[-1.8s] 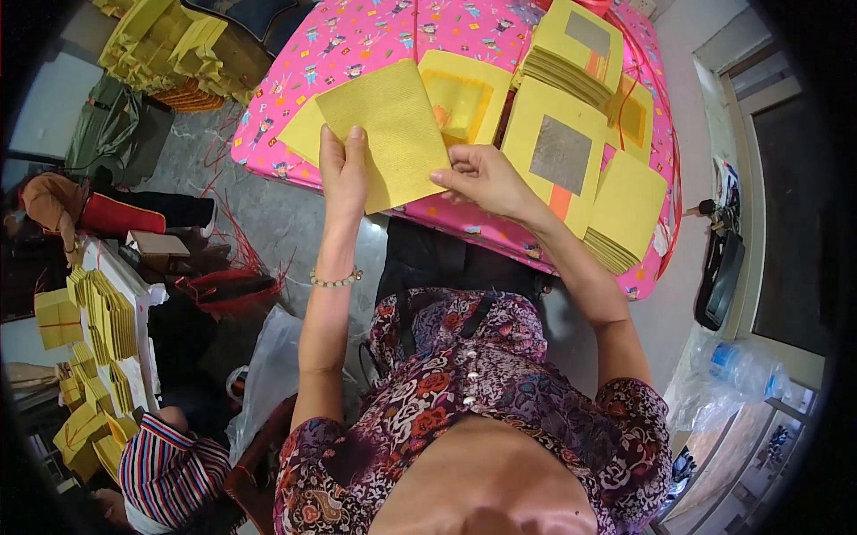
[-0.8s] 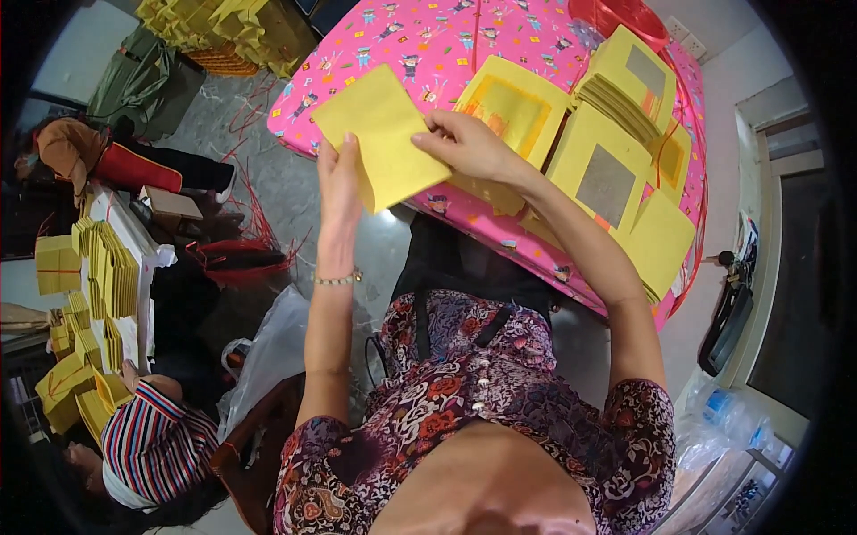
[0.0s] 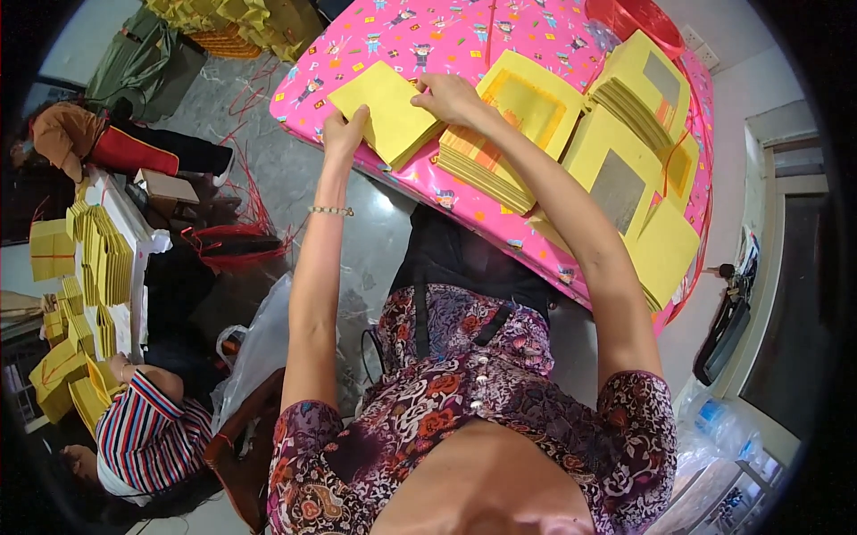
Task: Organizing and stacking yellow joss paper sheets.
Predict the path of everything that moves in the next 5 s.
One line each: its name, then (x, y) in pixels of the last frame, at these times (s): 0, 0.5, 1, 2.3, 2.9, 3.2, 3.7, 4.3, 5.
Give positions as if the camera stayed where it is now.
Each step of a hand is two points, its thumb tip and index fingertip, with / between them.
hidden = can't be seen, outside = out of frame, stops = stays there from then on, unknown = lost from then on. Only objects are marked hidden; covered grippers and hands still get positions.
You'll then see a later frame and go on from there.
bundle of yellow joss paper sheets: (384, 111) (391, 114) (405, 114) (396, 109) stops
left hand: (364, 105)/(362, 108) (375, 109)/(359, 110) (379, 107)/(377, 81) (466, 155)/(471, 129) (462, 152)/(470, 132) (463, 149)/(469, 134) stops
right hand: (412, 100)/(422, 92) (417, 105)/(425, 94) (455, 98)/(461, 84) (531, 170)/(536, 175) (529, 170)/(532, 171) (529, 169)/(532, 170) (531, 168)/(533, 169) (530, 168)/(533, 168) (522, 187)/(531, 166)

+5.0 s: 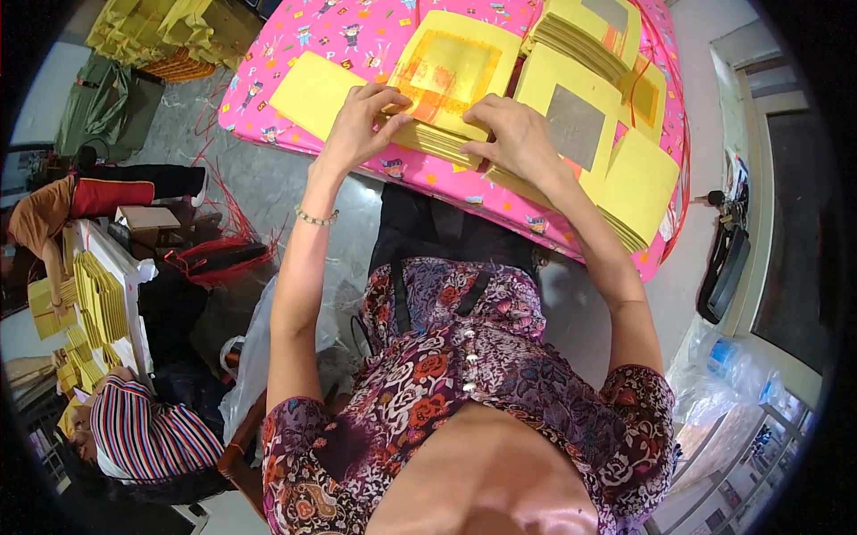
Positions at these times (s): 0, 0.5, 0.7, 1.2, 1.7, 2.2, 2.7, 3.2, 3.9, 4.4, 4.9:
bundle of yellow joss paper sheets: (453, 71) (452, 70) (453, 69) (455, 66) (444, 76) (425, 49) (454, 80) (470, 90) (466, 85) (476, 92) (475, 98)
left hand: (407, 117)/(403, 104) (412, 123)/(404, 104) (411, 119)/(403, 104) (413, 119)/(401, 105) (399, 94)/(413, 70) (373, 87)/(368, 68) (418, 93)/(418, 69) (449, 98)/(436, 76) (443, 76)/(445, 52) (453, 87)/(452, 62) (453, 89)/(445, 60)
right hand: (470, 143)/(475, 120) (472, 128)/(480, 120) (473, 121)/(483, 114) (465, 131)/(470, 112) (470, 88)/(478, 61) (497, 39)/(504, 17) (495, 29)/(472, 18) (486, 52)/(455, 55) (480, 87)/(477, 64) (481, 101)/(485, 66) (482, 112)/(491, 66)

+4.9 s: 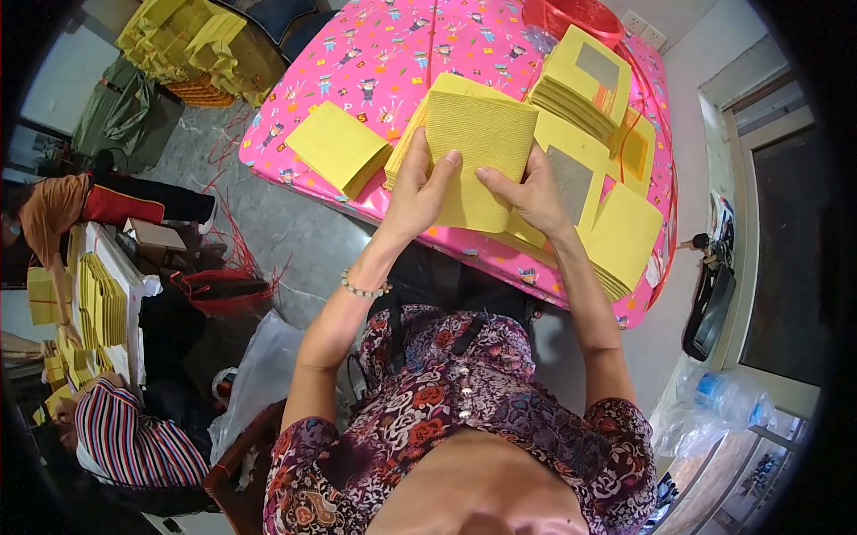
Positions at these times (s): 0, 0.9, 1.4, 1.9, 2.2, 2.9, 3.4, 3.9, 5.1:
bundle of yellow joss paper sheets: (475, 158) (478, 163) (476, 162) (468, 152) (467, 162) (436, 184) (417, 190) (384, 171) (327, 129)
left hand: (457, 151)/(452, 123) (460, 160)/(453, 130) (456, 153)/(451, 123) (454, 135)/(459, 125) (449, 148)/(447, 122) (416, 170)/(416, 145) (395, 177)/(395, 152) (358, 167)/(354, 146) (308, 137)/(304, 128)
right hand: (481, 172)/(491, 129) (486, 177)/(494, 131) (482, 170)/(488, 130) (473, 146)/(473, 128) (486, 142)/(477, 139) (475, 152)/(467, 155) (448, 188)/(444, 193) (427, 204)/(435, 208) (361, 119)/(372, 120)

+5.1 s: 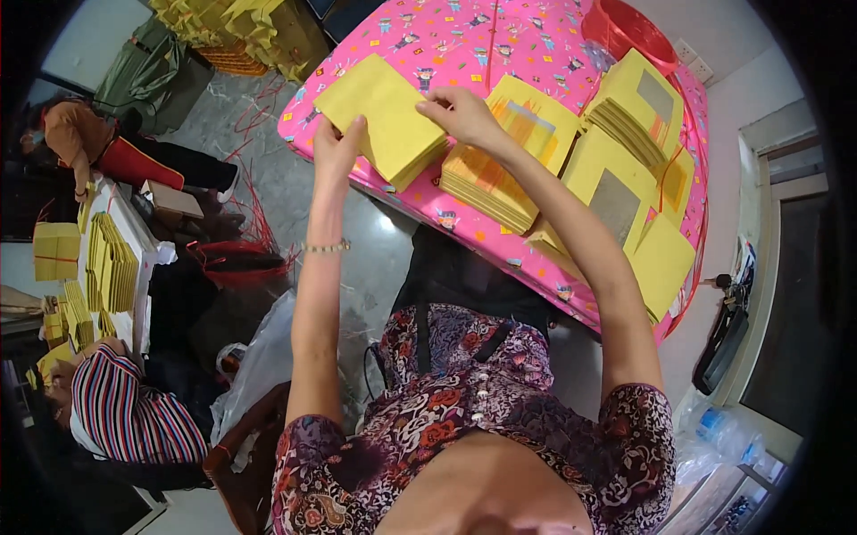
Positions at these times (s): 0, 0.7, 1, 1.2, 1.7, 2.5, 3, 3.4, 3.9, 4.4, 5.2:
bundle of yellow joss paper sheets: (380, 115) (387, 133) (391, 134) (398, 134) (393, 136) stops
left hand: (358, 120)/(354, 110) (374, 132)/(362, 126) (375, 137)/(341, 120) (384, 133)/(382, 92) (421, 129)/(406, 103) (469, 185)/(471, 151) unknown
right hand: (418, 109)/(426, 111) (416, 126)/(425, 113) (418, 131)/(430, 118) (421, 127)/(430, 113) (508, 199)/(515, 171) (518, 200)/(522, 198) (520, 195)/(522, 195) (517, 196)/(522, 197) (523, 189)/(530, 188) (528, 214)/(538, 187) (525, 209)/(532, 191)

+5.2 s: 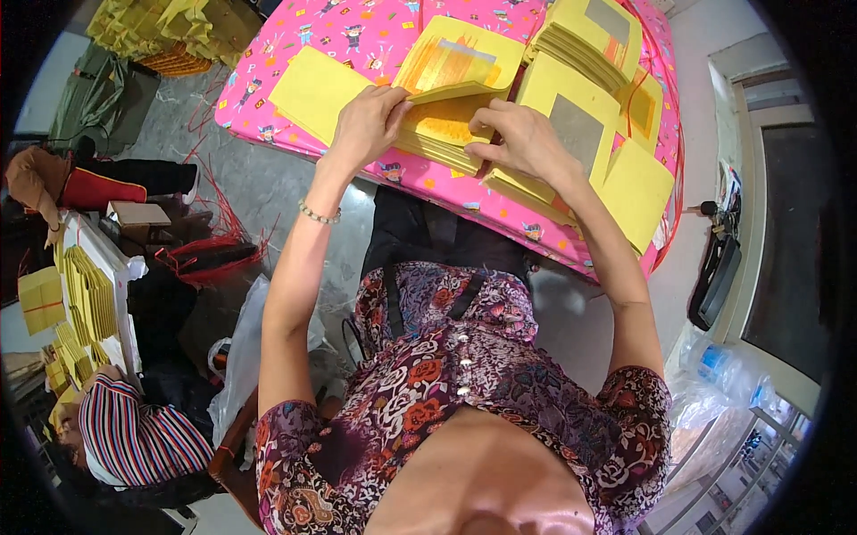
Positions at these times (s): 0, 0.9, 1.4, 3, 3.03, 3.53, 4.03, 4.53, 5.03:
bundle of yellow joss paper sheets: (455, 64) (460, 67) (452, 60) (451, 66) (451, 66) (451, 67) (455, 73) (455, 66) (446, 43)
left hand: (408, 105)/(403, 102) (415, 111)/(410, 104) (444, 95)/(425, 104) (443, 104)/(445, 106) (443, 103)/(446, 106) (445, 103)/(446, 108) (453, 102)/(451, 105) (456, 115)/(442, 78) (391, 80)/(391, 66)
right hand: (476, 148)/(482, 129) (484, 107)/(490, 95) (447, 110)/(470, 82) (440, 132)/(467, 93) (440, 132)/(467, 93) (463, 105)/(500, 72) (466, 66)/(466, 75) (481, 67)/(481, 55) (511, 27)/(506, 24)

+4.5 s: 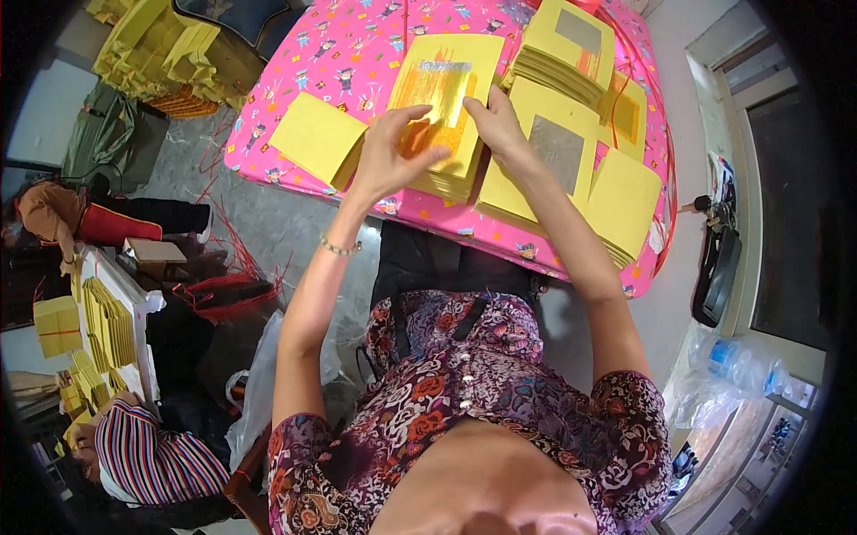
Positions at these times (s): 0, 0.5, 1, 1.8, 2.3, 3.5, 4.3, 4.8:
bundle of yellow joss paper sheets: (442, 99) (427, 80) (419, 97) (452, 127) (465, 130) (451, 127) (454, 127) (446, 109)
left hand: (443, 147)/(428, 113) (381, 119)/(380, 107) (369, 125)/(363, 107) (432, 131)/(428, 98) (447, 131)/(439, 111) (422, 110)/(436, 103) (433, 112)/(440, 94) (429, 119)/(423, 91)
right hand: (465, 98)/(465, 85) (486, 56)/(483, 53) (503, 62)/(495, 56) (477, 72)/(445, 67) (466, 95)/(443, 95) (465, 124)/(458, 109) (467, 132)/(464, 103) (455, 130)/(461, 92)

